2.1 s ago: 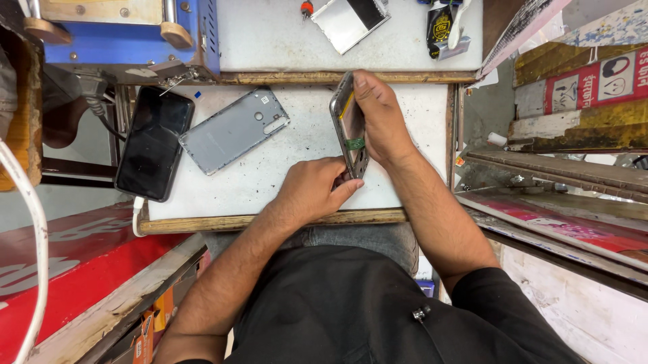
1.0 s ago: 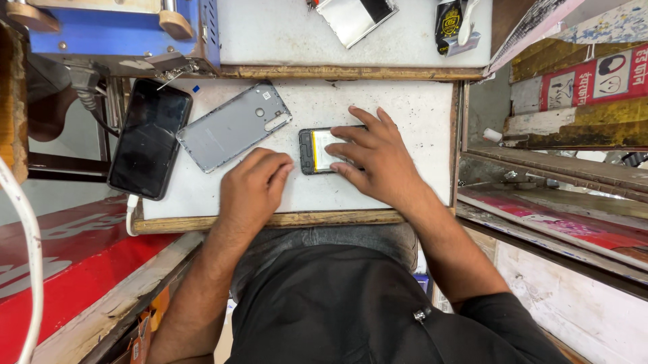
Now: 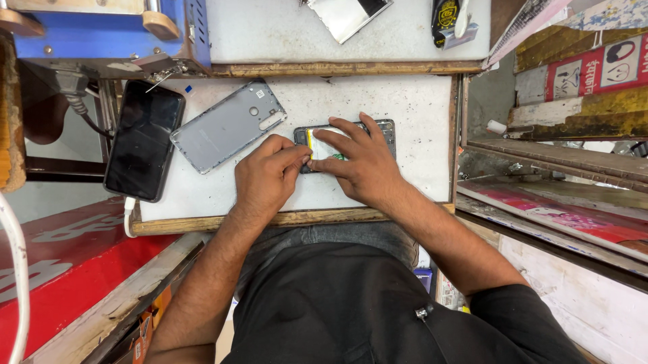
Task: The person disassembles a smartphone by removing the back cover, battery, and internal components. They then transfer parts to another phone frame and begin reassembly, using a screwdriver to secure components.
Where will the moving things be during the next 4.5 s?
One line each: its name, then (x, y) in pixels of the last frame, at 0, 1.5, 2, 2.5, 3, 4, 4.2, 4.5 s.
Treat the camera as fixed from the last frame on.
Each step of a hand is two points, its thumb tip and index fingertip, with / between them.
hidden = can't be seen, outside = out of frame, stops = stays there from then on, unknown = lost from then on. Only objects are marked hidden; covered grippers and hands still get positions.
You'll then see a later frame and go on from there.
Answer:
red-handled screwdriver: hidden hidden (285, 120) (282, 125) (283, 137) (286, 151) stops
left hand: (305, 159)/(306, 151) outside (298, 131)/(286, 115) (295, 131)/(284, 118) (298, 145)/(264, 106) (303, 151)/(272, 132) (304, 152)/(277, 134) (304, 152)/(280, 132)
right hand: (336, 167)/(315, 167) (331, 164)/(321, 150) (328, 163)/(319, 150) (326, 169)/(320, 154) (323, 167)/(327, 161) (321, 173)/(324, 151) (322, 168)/(322, 149) (326, 164)/(325, 151)

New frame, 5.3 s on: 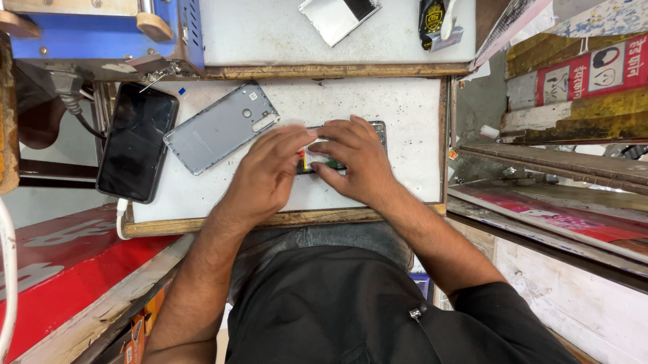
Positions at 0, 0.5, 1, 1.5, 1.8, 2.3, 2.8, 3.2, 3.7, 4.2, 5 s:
opened smartphone with exposed battery: (336, 148) (335, 149) (335, 149) (334, 152) (338, 155) (322, 129) (323, 126) (322, 123) (323, 124) (318, 131) (317, 131)
red-handled screwdriver: (301, 153) (289, 129) (278, 105) (266, 80) outside stops
left hand: (302, 158)/(313, 130) (302, 153)/(317, 130) (310, 156)/(323, 131) (278, 75)/(239, 23) (264, 82)/(244, 44) (305, 139)/(308, 132) (301, 116)/(306, 124) (300, 110)/(305, 123) (301, 129)/(303, 104) (289, 94)/(301, 106) (291, 114)/(299, 112)
right hand: (316, 166)/(314, 149) (314, 174)/(313, 149) (314, 173)/(314, 146) (317, 180)/(311, 127) (315, 154)/(319, 130) (331, 96)/(318, 82) (331, 96)/(322, 85) (333, 95)/(325, 82) (333, 94)/(323, 86) (324, 104)/(318, 94) (323, 102)/(317, 97)

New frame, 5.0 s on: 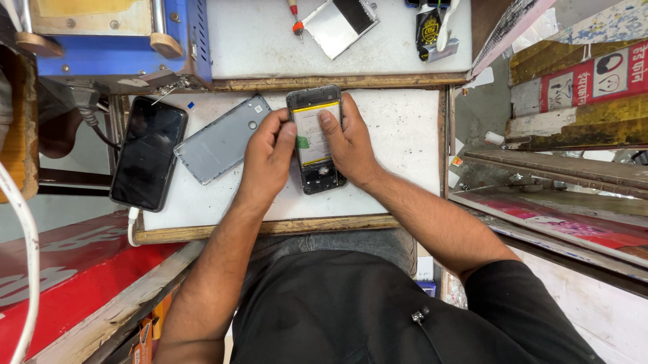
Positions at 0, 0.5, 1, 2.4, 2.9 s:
opened smartphone with exposed battery: (318, 140) (320, 137) (315, 136) (310, 148) (331, 164)
left hand: (292, 124)/(300, 122) (285, 118)/(294, 107) (287, 132)/(284, 108) (262, 125)/(263, 112) (161, 100)/(144, 86)
right hand: (323, 113)/(318, 108) (325, 111)/(319, 104) (319, 111)/(317, 107) (307, 123)/(306, 116) (310, 161)/(302, 129)

